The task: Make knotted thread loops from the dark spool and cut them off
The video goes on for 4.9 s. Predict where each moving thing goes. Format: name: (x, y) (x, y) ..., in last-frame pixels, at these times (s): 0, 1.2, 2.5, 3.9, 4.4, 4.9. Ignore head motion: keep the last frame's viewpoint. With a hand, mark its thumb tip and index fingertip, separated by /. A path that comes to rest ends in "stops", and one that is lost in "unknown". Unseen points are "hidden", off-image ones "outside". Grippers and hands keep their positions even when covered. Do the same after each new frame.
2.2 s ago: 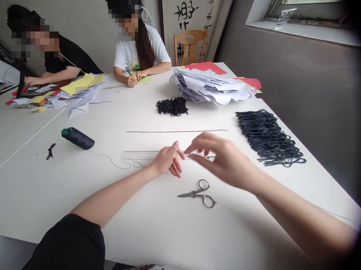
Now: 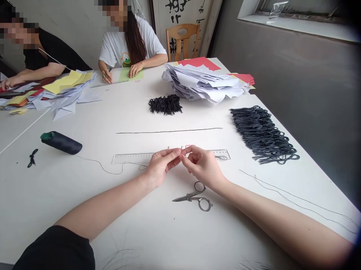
black thread strand: (182, 151) (185, 156) (194, 153) (209, 162) (207, 163) (213, 161)
left hand: (180, 150)/(181, 153) (184, 153)/(189, 157) (190, 160)/(191, 165) unknown
right hand: (181, 157)/(182, 159) (183, 148)/(184, 155) (199, 132)/(202, 141) (254, 122)/(259, 132) (249, 126)/(253, 134) (256, 129)/(261, 141)

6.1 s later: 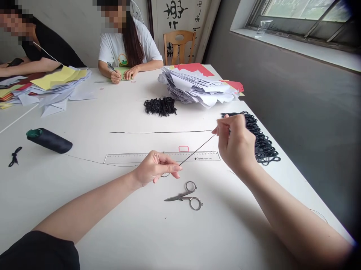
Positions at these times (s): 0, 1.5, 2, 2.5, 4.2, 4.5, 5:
small metal scissors: (185, 197) (185, 197) (185, 197) (185, 197) (185, 197) (178, 196) (186, 190)
black thread strand: (197, 149) (226, 143) (210, 140) (186, 159) (198, 155) stops
left hand: (180, 168)/(180, 171) (186, 181)/(185, 186) (177, 160)/(175, 137) (187, 170)/(188, 177) (176, 166)/(173, 171) stops
right hand: (221, 126)/(218, 130) (285, 90)/(284, 109) (218, 139)/(219, 145) (196, 157)/(196, 163) unknown

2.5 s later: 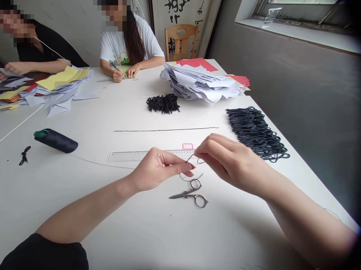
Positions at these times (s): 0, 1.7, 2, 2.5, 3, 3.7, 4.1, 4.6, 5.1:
small metal scissors: (190, 195) (190, 195) (182, 194) (191, 187) (189, 185) (190, 186) (189, 193) (187, 196) (187, 197)
black thread strand: (192, 157) (203, 152) (202, 153) (201, 153) (202, 153) (202, 153) (201, 152) (202, 153) (193, 156)
left hand: (193, 168)/(194, 175) (181, 164)/(178, 169) (181, 164)/(178, 169) (180, 166)/(177, 170) (181, 167)/(178, 171) (181, 169)/(178, 172) (182, 165)/(178, 171) (181, 166)/(179, 172) (178, 157)/(178, 162)

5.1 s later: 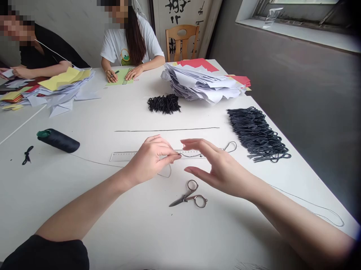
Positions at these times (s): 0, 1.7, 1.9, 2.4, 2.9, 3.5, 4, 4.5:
black thread strand: (195, 156) (163, 146) (163, 146) (164, 146) (163, 148) stops
right hand: (189, 170)/(184, 157) (221, 150)/(221, 147) (221, 150)/(221, 148) (220, 150)/(221, 148) (220, 151)/(221, 148) (220, 152)/(221, 149) (221, 144)/(219, 136) (134, 152)/(128, 151)

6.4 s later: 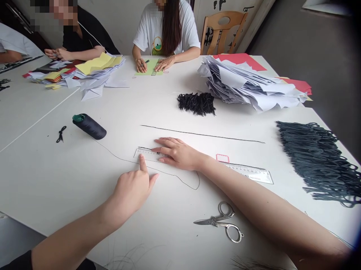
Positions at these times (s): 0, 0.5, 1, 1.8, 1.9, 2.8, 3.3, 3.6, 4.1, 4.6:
black thread strand: (206, 159) (206, 159) (205, 158) (204, 157) (205, 157) (192, 156) (191, 150) (194, 137) (196, 133) (197, 133)
clear plastic ruler: (201, 166) (201, 166) (201, 166) (202, 166) (202, 166) (206, 178) stops
left hand: (153, 174)/(140, 156) (150, 163)/(140, 149) (150, 158)/(137, 150) (151, 159)/(139, 146) (152, 158)/(140, 147) (140, 149)/(134, 140) (140, 146)/(134, 138) (146, 138)/(139, 131) (150, 134)/(142, 128) (150, 133)/(142, 126)

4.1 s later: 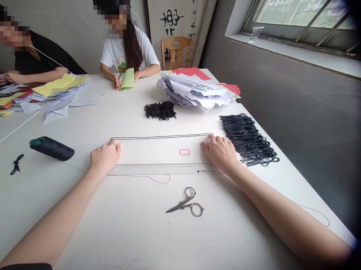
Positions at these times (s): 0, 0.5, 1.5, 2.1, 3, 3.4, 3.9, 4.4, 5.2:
black thread strand: (162, 137) (163, 137) (160, 138) (165, 133) (164, 129) (167, 123) (212, 96) (184, 103) (192, 111)
black thread strand: (162, 136) (162, 136) (159, 137) (165, 133) (163, 129) (166, 124) (213, 96) (184, 104) (192, 112)
left hand: (119, 145)/(112, 141) (120, 144)/(113, 139) (148, 140)/(154, 133) (164, 131)/(161, 140) (163, 123)/(157, 136) (167, 125)/(163, 141) (175, 151)/(167, 160) (176, 127)/(201, 140) (182, 140)/(181, 147)
right hand: (204, 142)/(212, 136) (204, 142)/(212, 138) (173, 140)/(169, 137) (169, 132)/(168, 134) (163, 134)/(155, 117) (164, 120)/(179, 137) (242, 50)/(236, 91) (189, 90)/(189, 111) (199, 94)/(200, 102)

